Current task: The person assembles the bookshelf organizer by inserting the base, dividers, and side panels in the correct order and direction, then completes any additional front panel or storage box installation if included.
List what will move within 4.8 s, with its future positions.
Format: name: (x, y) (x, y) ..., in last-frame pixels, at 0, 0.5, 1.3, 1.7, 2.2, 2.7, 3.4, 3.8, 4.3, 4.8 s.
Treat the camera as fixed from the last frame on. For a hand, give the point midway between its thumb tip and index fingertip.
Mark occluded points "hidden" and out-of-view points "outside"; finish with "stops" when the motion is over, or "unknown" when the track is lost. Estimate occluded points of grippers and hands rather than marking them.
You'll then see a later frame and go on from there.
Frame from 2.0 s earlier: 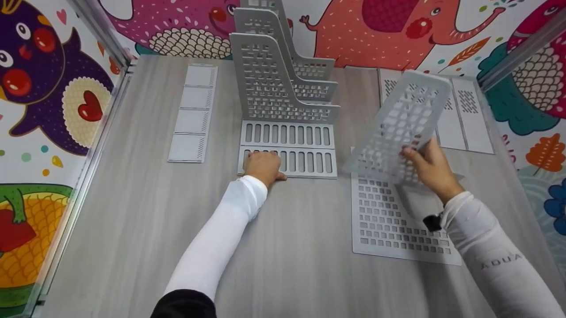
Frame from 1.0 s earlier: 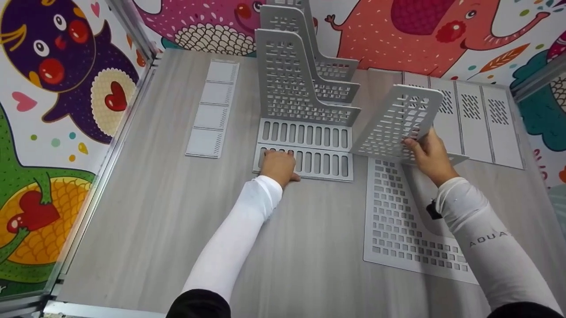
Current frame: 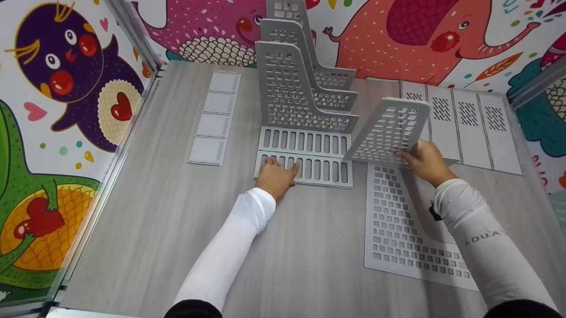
gray perforated L-shaped divider: (391, 135) (369, 132) (339, 126) (324, 123) (313, 124) (298, 123) (293, 123) (287, 121) stops
right hand: (395, 152) (376, 149) (347, 145) (335, 143) (325, 142) (311, 142) (306, 141) (300, 139) (319, 130) (393, 211)

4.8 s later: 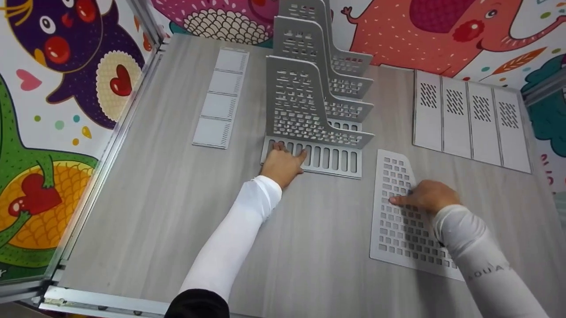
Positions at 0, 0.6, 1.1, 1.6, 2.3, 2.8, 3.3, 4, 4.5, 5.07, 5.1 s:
gray perforated L-shaped side panel: (407, 225) (407, 225) (424, 217) (449, 169) (440, 171) (427, 164) (427, 166) (425, 166) (403, 165) (426, 165) (426, 165)
right hand: (401, 204) (403, 208) (421, 191) (455, 167) (430, 180) (418, 173) (418, 175) (417, 175) (399, 175) (417, 174) (417, 174)

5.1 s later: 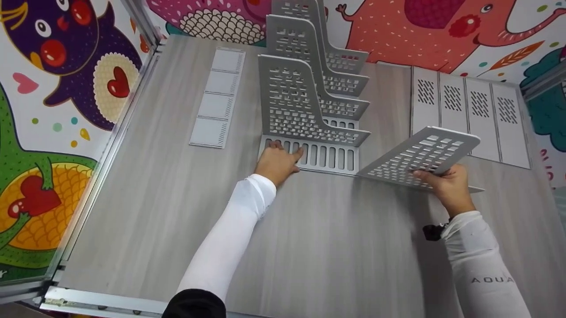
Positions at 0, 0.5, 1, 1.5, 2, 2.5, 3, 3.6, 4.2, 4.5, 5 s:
gray perforated L-shaped side panel: (419, 162) (414, 162) (413, 162) (403, 162) (390, 158) (389, 154) (381, 155) (367, 151) (347, 149) (340, 145) (339, 143)
left hand: (302, 164) (302, 164) (302, 164) (302, 164) (302, 164) (269, 156) (261, 158) stops
right hand: (414, 171) (410, 172) (409, 171) (399, 171) (389, 168) (387, 165) (378, 165) (365, 162) (348, 160) (341, 158) (339, 157)

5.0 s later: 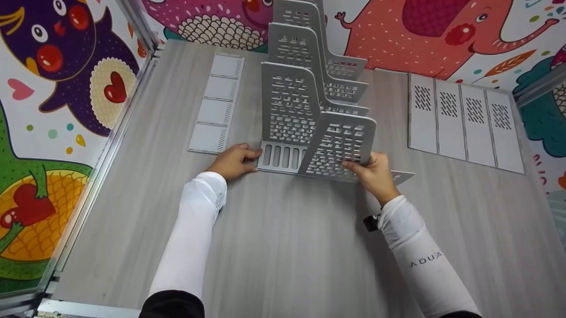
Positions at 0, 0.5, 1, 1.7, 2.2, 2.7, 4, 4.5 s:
gray perforated L-shaped divider: (293, 108) (293, 108) (293, 108) (293, 108) (293, 108) (293, 108) (345, 102) (385, 106)
gray perforated L-shaped side panel: (339, 149) (331, 150) (300, 151) (290, 145) (289, 148) (306, 154) (339, 153) (375, 157)
gray slotted organizer base with dividers: (285, 157) (285, 157) (285, 157) (285, 157) (285, 157) (285, 157) (371, 126) (409, 131)
wide gray four-section vented back panel: (463, 122) (463, 122) (463, 122) (463, 122) (463, 122) (463, 122) (496, 113) (526, 98)
left hand: (260, 165) (260, 165) (261, 165) (255, 171) (256, 169) (272, 171) (313, 173) (336, 175)
right hand: (340, 163) (332, 163) (306, 164) (294, 162) (303, 167) unknown

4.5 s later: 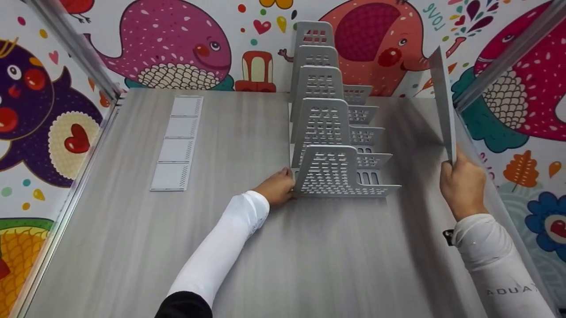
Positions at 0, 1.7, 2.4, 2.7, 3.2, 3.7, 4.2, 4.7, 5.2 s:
gray perforated L-shaped divider: (325, 127) (392, 136) stops
gray perforated L-shaped side panel: (329, 174) (385, 187) (385, 187) (385, 187) (389, 180) (388, 181) (389, 177) stops
gray slotted organizer base with dividers: (356, 147) (373, 113) stops
wide gray four-section vented back panel: (445, 106) (311, 69) (260, 98) (247, 125) (250, 144) (247, 148) (246, 149) (252, 154) (261, 162)
left hand: (298, 196) (311, 128) (262, 158) (251, 175) (250, 185) (251, 201) (292, 169) (293, 191) (290, 220)
right hand: (448, 154) (367, 118) (379, 139) (409, 154) (406, 171) (407, 173) (399, 183) (399, 194) (400, 195)

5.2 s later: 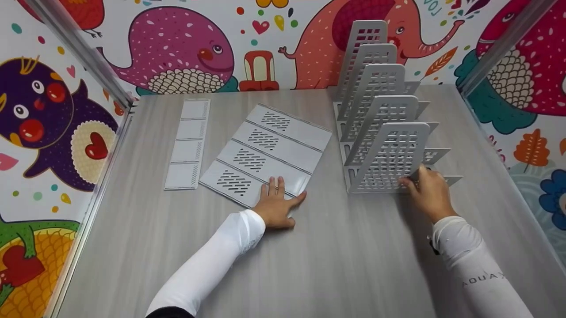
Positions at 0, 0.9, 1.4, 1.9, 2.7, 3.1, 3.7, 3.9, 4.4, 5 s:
gray perforated L-shaped divider: (387, 115) (387, 115) (387, 115) (387, 115) (387, 115) (387, 115) (392, 116) (388, 114) (391, 123) (409, 137)
gray perforated L-shaped side panel: (392, 161) (399, 163) (399, 162) (399, 163) (400, 161) (407, 164) (400, 160) (399, 160) (398, 162) (426, 164)
gray slotted organizer base with dividers: (368, 94) (368, 94) (368, 94) (368, 94) (368, 94) (368, 94) (371, 94) (369, 91) (397, 92) (405, 94)
wide gray four-section vented back panel: (267, 155) (271, 154) (270, 153) (273, 153) (255, 148) (252, 145) stops
left hand: (299, 210) (256, 175) (308, 172) (306, 186) (249, 194) (241, 188) stops
right hand: (406, 180) (412, 181) (411, 180) (412, 180) (413, 181) (415, 178) (408, 162) (408, 159) (408, 162) (377, 174)

